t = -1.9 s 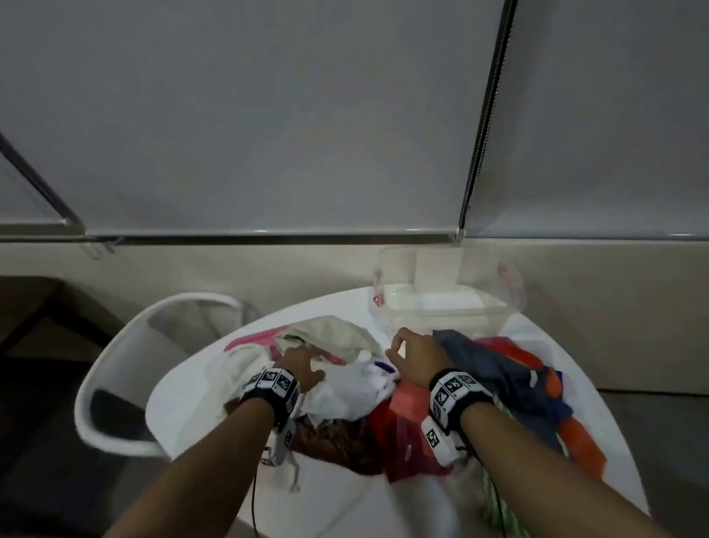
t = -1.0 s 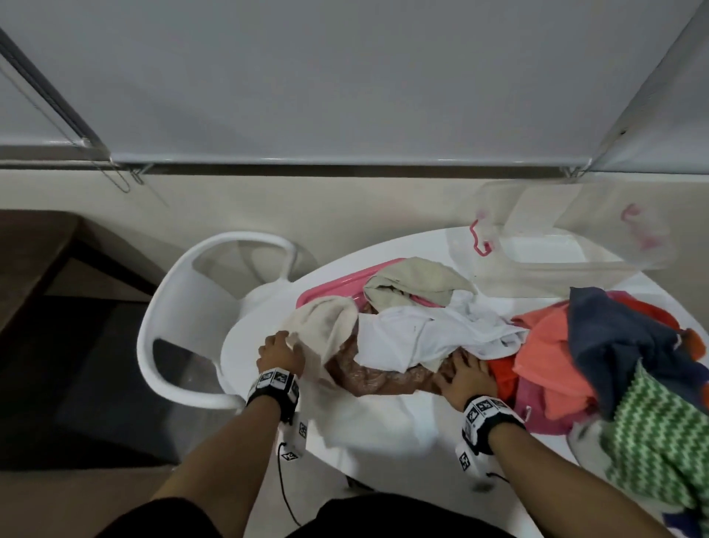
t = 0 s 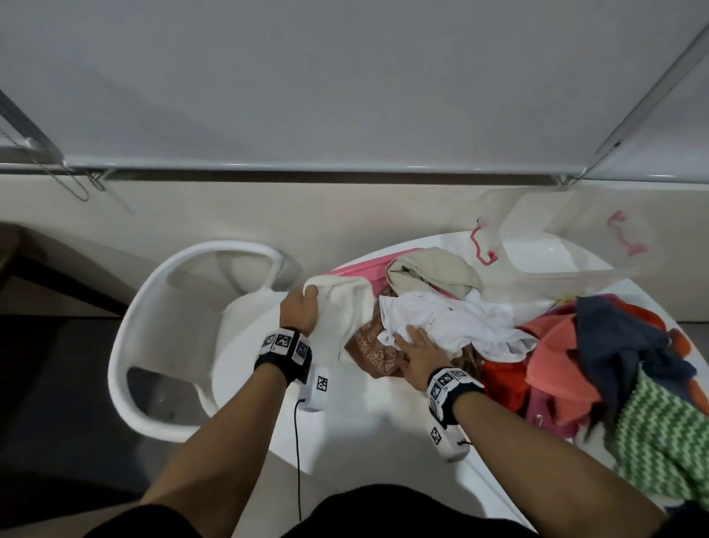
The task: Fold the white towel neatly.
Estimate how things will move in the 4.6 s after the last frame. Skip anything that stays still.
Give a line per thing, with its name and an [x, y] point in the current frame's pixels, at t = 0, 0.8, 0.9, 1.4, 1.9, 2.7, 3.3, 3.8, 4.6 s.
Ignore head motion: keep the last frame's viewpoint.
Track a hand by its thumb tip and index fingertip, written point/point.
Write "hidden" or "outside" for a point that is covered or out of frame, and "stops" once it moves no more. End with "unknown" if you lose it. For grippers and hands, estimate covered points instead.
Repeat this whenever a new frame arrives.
cream white towel: [338, 322] [550, 448] [579, 455] [623, 461] [494, 450] [522, 411] [553, 417] [580, 425] [698, 536]
left hand: [310, 287]/[311, 296] [451, 264]/[459, 284] [446, 253]/[454, 271] [357, 307]/[368, 305] [308, 300]/[320, 307] [340, 294]/[344, 303] [317, 330]/[313, 332] [255, 280]/[253, 285] [289, 263]/[299, 283]
right hand: [398, 356]/[395, 331] [478, 344]/[471, 318] [512, 349]/[502, 321] [619, 296]/[649, 316] [547, 296]/[584, 321] [687, 308]/outside outside outside outside

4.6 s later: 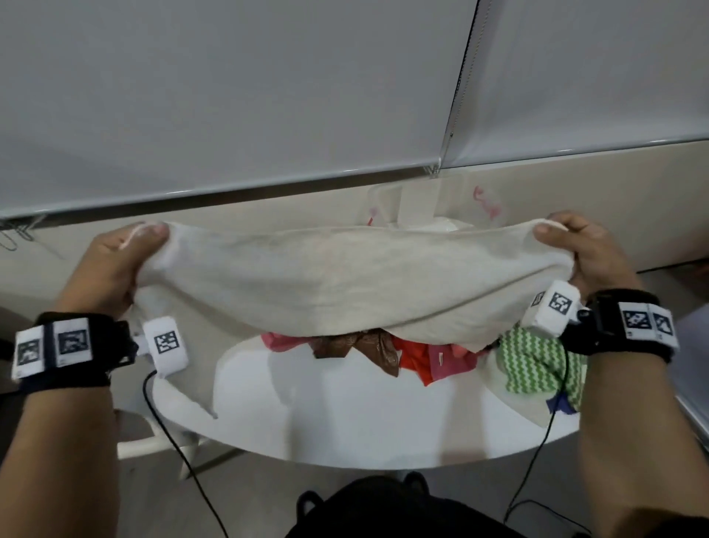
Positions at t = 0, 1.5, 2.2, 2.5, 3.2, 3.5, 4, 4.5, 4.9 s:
cream white towel: [354, 283] [356, 349] [353, 355] [353, 360] [357, 367] [383, 385] [422, 347] [384, 300] [365, 342]
left hand: [162, 225]/[176, 242] [352, 338]/[359, 330] [351, 346]/[352, 338] [355, 342]/[341, 347] [344, 359]/[353, 329] [375, 378]/[354, 374] [343, 335]/[336, 321] [272, 276]/[276, 264] [244, 299]/[248, 285]
right hand: [534, 230]/[548, 226] [371, 334]/[364, 341] [363, 354]/[357, 362] [355, 353]/[360, 366] [382, 340]/[373, 346] [413, 303]/[405, 317] [529, 249]/[516, 260] [509, 251]/[493, 253] [495, 269]/[489, 279]

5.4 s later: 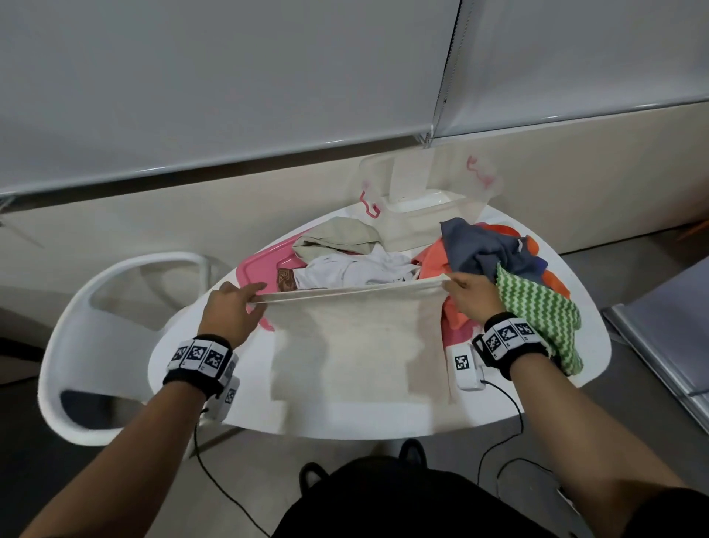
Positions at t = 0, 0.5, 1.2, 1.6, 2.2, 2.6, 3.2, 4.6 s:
cream white towel: [357, 338] [360, 358] [357, 377] [356, 378] [341, 388] [329, 392] [330, 391] [362, 387]
left hand: [261, 307]/[263, 287] [276, 376]/[279, 364] [288, 425]/[290, 401] [285, 377]/[265, 381] [271, 382]/[260, 375] [273, 375]/[245, 368] [277, 384]/[253, 381] [337, 409]/[341, 369]
right hand: [446, 282]/[441, 277] [443, 365]/[443, 365] [451, 402]/[446, 411] [435, 392]/[440, 374] [414, 391]/[422, 370] [390, 415]/[385, 360] [366, 413]/[369, 366] [398, 388]/[407, 373]

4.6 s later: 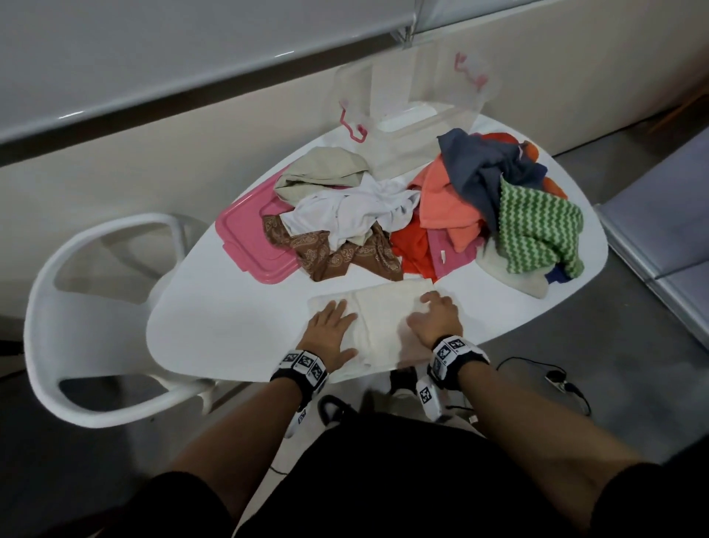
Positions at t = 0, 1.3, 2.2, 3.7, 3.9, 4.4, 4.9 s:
cream white towel: [377, 324] [373, 315] [416, 316] [275, 322] [233, 317] stops
brown paisley towel: [332, 256] [332, 256] [332, 256] [332, 256] [332, 256] [332, 256] [319, 250]
left hand: [355, 349]/[351, 310] [386, 326]/[369, 313] [421, 339]/[405, 305] [268, 328]/[238, 319] [215, 316]/[176, 304] [241, 341]/[223, 310] [243, 320]/[232, 297]
right hand: [413, 319]/[419, 303] [381, 279]/[367, 299] [435, 290]/[445, 299] [293, 331]/[290, 304] [244, 335]/[246, 293] [248, 336]/[238, 298] [326, 250]/[324, 224]

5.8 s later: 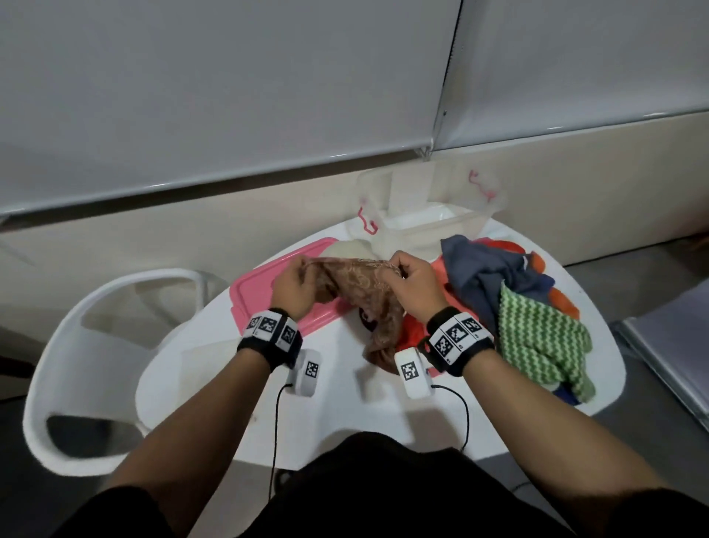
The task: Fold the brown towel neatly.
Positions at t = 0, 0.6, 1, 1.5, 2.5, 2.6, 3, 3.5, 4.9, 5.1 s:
brown paisley towel: [360, 294] [412, 259] [400, 233] [341, 353] [339, 424] [349, 421] [359, 419] [360, 413] [348, 370] [342, 309]
left hand: [314, 265]/[316, 270] [353, 185]/[350, 184] [307, 150]/[308, 126] [307, 374]/[305, 359] [307, 430]/[300, 390] [308, 431]/[299, 391] [306, 392]/[309, 379] [320, 372]/[307, 371] [294, 360]/[290, 352] [280, 311]/[285, 303]
right hand: [379, 273]/[394, 280] [481, 202]/[486, 194] [483, 168]/[481, 161] [389, 348]/[380, 355] [366, 415]/[365, 388] [382, 414]/[388, 381] [412, 381]/[412, 383] [404, 367]/[406, 373] [399, 340]/[400, 319] [400, 302]/[397, 292]

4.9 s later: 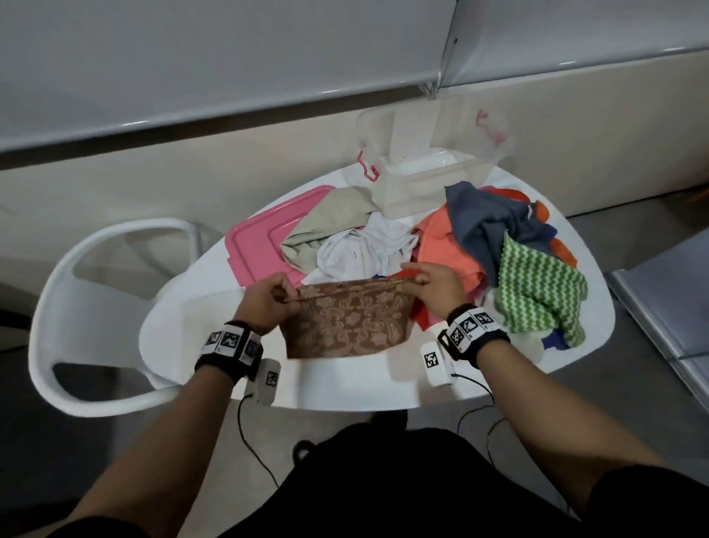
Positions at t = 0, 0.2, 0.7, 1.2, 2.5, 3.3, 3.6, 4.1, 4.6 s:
brown paisley towel: [349, 318] [344, 257] [343, 298] [344, 349] stops
left hand: [295, 309]/[291, 301] [280, 260]/[285, 251] [283, 281]/[276, 286] [297, 328]/[282, 316] [289, 391]/[281, 388] [308, 387]/[307, 381] [324, 399]/[320, 379] [347, 360]/[347, 322] [324, 400]/[318, 352]
right hand: [400, 289]/[401, 269] [403, 250]/[401, 241] [410, 265]/[411, 261] [404, 301]/[417, 294] [397, 393]/[397, 393] [383, 397]/[387, 393] [385, 407]/[384, 398] [377, 384]/[373, 336] [370, 385]/[364, 320]

